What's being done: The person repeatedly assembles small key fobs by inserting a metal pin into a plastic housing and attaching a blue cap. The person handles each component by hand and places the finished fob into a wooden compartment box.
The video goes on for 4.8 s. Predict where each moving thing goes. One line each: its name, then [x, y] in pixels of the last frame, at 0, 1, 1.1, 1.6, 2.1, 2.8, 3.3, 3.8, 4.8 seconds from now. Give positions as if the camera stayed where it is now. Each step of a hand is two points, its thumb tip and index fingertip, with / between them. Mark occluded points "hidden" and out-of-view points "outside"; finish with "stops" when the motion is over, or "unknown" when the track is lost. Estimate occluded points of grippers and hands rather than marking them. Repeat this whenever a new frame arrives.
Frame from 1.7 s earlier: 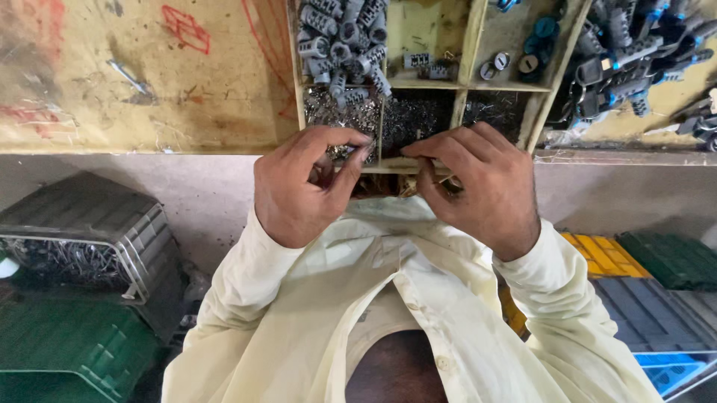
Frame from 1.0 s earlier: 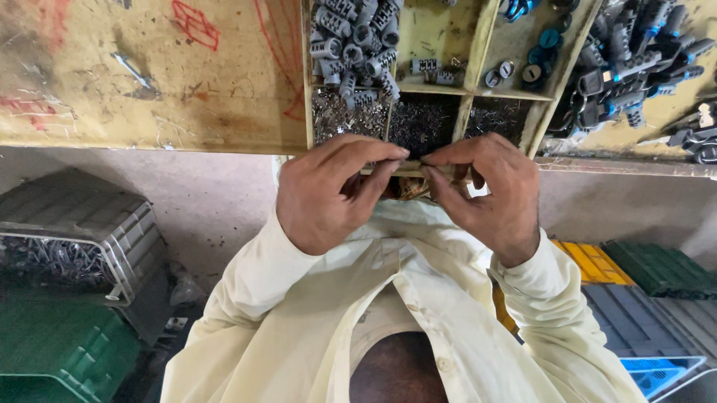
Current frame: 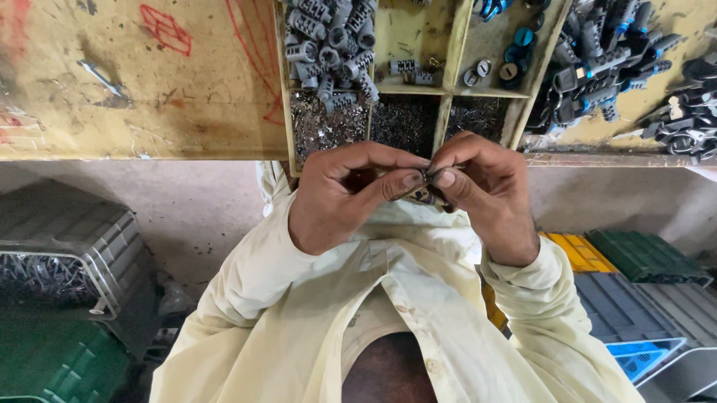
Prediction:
grey slotted plastic housing: [402, 66] [402, 66] [402, 66] [402, 66] [402, 66] [402, 66] [402, 66] [408, 64] [406, 184]
small metal plate: [426, 174] [425, 176] [421, 175] [410, 176] [437, 177] [452, 165] [406, 175] [378, 168] [399, 180]
left hand: [407, 178]/[417, 165] [410, 184]/[417, 166] [407, 185]/[413, 166] [403, 187]/[405, 173] [424, 192]/[432, 172] [436, 165]/[455, 170] [399, 191]/[397, 173] [371, 179]/[370, 163] [399, 199]/[382, 177]
right hand: [441, 175]/[438, 173] [435, 178]/[436, 175] [431, 179]/[438, 176] [444, 165]/[430, 148] [477, 160]/[487, 151] [461, 169]/[481, 168] [425, 192]/[421, 182] [412, 66]/[411, 43] [420, 179]/[420, 170]

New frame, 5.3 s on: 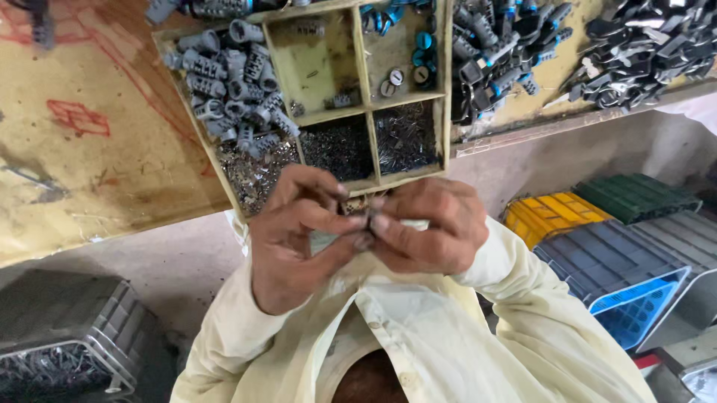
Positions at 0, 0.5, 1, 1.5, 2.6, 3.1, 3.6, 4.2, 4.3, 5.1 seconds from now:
grey slotted plastic housing: [365, 222] [350, 202] [381, 190] [363, 207] [437, 134] [441, 134] hidden hidden hidden hidden
blue round cap: hidden [487, 124] [390, 178] [372, 208] [468, 133] [473, 134] hidden hidden hidden hidden
small metal plate: hidden hidden hidden hidden hidden hidden hidden hidden [293, 212] [292, 183]
left hand: [370, 242]/[357, 222] [348, 230]/[351, 205] [371, 212]/[380, 169] [369, 222]/[367, 190] [457, 147]/[464, 117] [471, 139]/[470, 121] [320, 195]/[314, 175] [286, 207]/[274, 203] [286, 217]/[270, 215] [283, 192]/[277, 179]
right hand: [362, 217]/[379, 217] [423, 93]/[431, 81] [407, 182]/[409, 142] [393, 212]/[395, 192] [476, 150]/[494, 134] [474, 144]/[488, 126] [490, 89]/[500, 73] [349, 188]/[343, 169] [347, 188]/[341, 169] [317, 174]/[313, 166]

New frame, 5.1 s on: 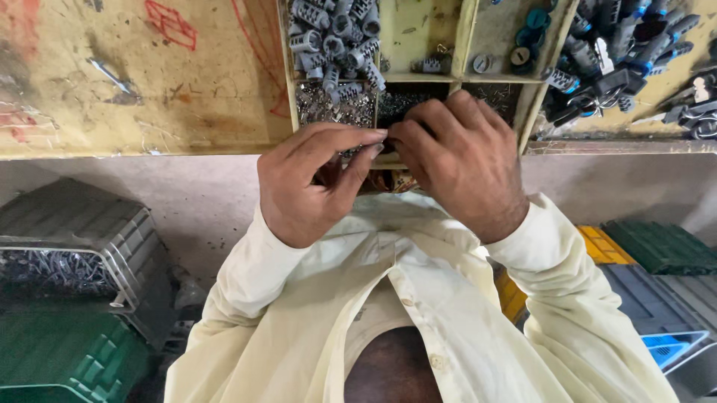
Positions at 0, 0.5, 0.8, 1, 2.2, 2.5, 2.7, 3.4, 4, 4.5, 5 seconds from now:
grey slotted plastic housing: [428, 66] [428, 66] [428, 66] [428, 66] [428, 66] [428, 66] [428, 66] [436, 114] [443, 157] [431, 178] [415, 173]
small metal plate: [381, 142] [427, 168] [431, 170] [432, 172] [464, 164] [459, 160] [455, 157] [386, 173] [414, 174] [415, 176] hidden
left hand: [366, 150]/[369, 134] [408, 176]/[421, 155] [416, 178]/[427, 160] [417, 177]/[425, 160] [451, 171]/[467, 166] [441, 163]/[457, 169] [437, 165]/[456, 165] [378, 185]/[381, 170] [394, 184]/[393, 167] [411, 193]/[395, 175] [405, 189]/[385, 168]
right hand: [401, 140]/[402, 129] [440, 175]/[444, 166] [451, 179]/[453, 172] [445, 182]/[449, 175] [467, 175]/[487, 174] [466, 166]/[486, 164] [462, 166]/[483, 166] [432, 100]/[413, 91] [438, 176]/[454, 141] [443, 177]/[431, 153] [439, 181]/[426, 166]

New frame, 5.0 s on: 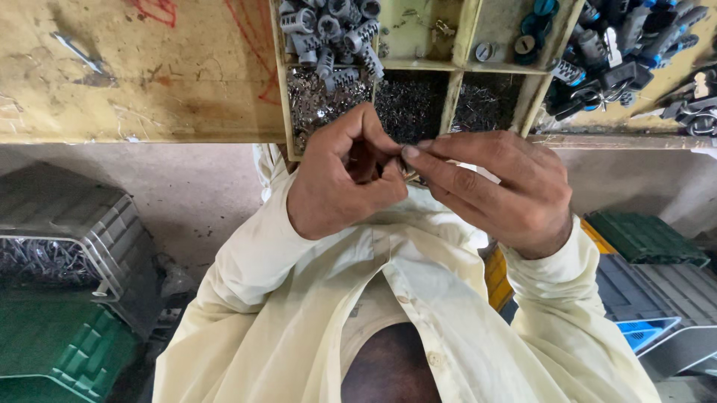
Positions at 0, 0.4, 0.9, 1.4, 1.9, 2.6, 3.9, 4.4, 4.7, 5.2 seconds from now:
grey slotted plastic housing: [409, 162] [433, 180] [421, 162] [436, 160] [439, 154] [507, 123] hidden hidden hidden hidden
blue round cap: hidden hidden [548, 1] [456, 146] [455, 156] [554, 124] hidden hidden hidden hidden
left hand: [399, 179]/[379, 157] [425, 192]/[430, 158] [409, 189]/[425, 160] [428, 179]/[444, 144] [430, 169]/[444, 130] [538, 142]/[552, 112] [671, 74]/outside [391, 131]/[401, 106] [366, 143]/[378, 116] [355, 134]/[351, 117]
right hand: [435, 170]/[423, 155] [431, 168]/[458, 150] [551, 21]/outside [472, 156]/[490, 136] [468, 161]/[481, 143] [603, 101]/[644, 73] [674, 44]/outside [599, 132]/[640, 93] [688, 59]/outside [544, 91]/[557, 76]

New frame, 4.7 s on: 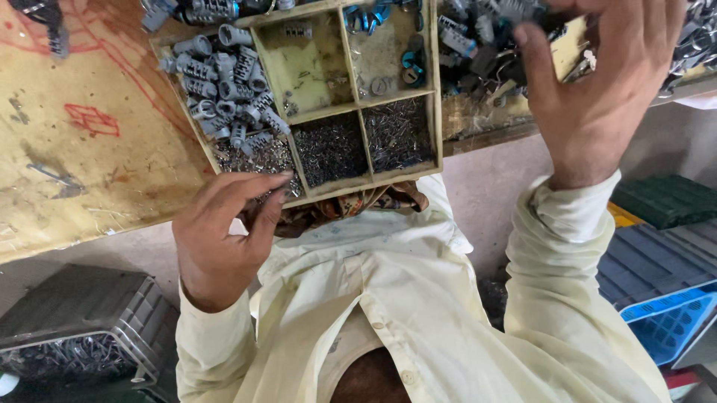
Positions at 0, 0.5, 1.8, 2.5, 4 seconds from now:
left hand: [279, 197]/[278, 174] [273, 191]/[263, 179] [329, 200]/[340, 181] [336, 205]/[341, 190] [327, 203]/[331, 189]
right hand: [535, 54]/[560, 29] [406, 119]/[406, 106] [369, 195]/[377, 184] [371, 194]/[372, 195] [388, 154]/[390, 147]

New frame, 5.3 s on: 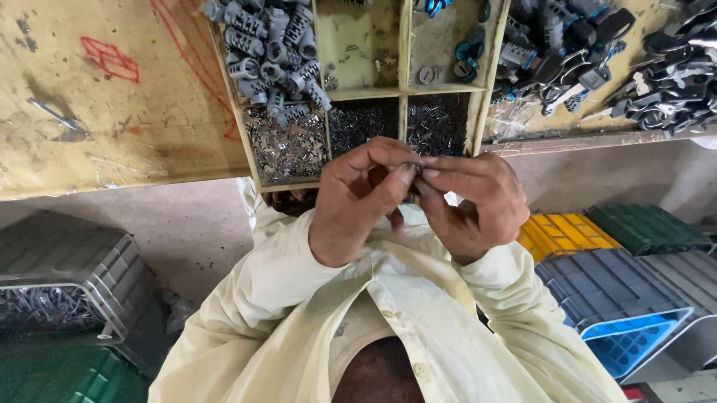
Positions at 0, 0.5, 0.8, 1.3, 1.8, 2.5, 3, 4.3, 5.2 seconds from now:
grey slotted plastic housing: [353, 1] [353, 1] [365, 73] [383, 184] [377, 191] [378, 171] [348, 176] [388, 171] [460, 184]
blue round cap: hidden hidden hidden hidden hidden hidden hidden [411, 178] [482, 190]
small metal plate: [414, 167] [324, 186] [311, 169] [352, 193] [355, 199] hidden hidden hidden hidden
left hand: [402, 179]/[415, 172] [317, 197]/[319, 182] [310, 180]/[301, 166] [339, 200]/[337, 183] [347, 210]/[335, 194] [366, 203]/[352, 177] [345, 204]/[349, 181] [381, 192]/[386, 152] [466, 205]/[484, 172]
right hand: [427, 175]/[439, 173] [346, 161]/[349, 135] [355, 28]/outside [381, 193]/[401, 181] [382, 189]/[384, 173] [388, 181]/[390, 159] [415, 107]/[393, 102] [417, 179]/[431, 162] [527, 144]/[531, 137]

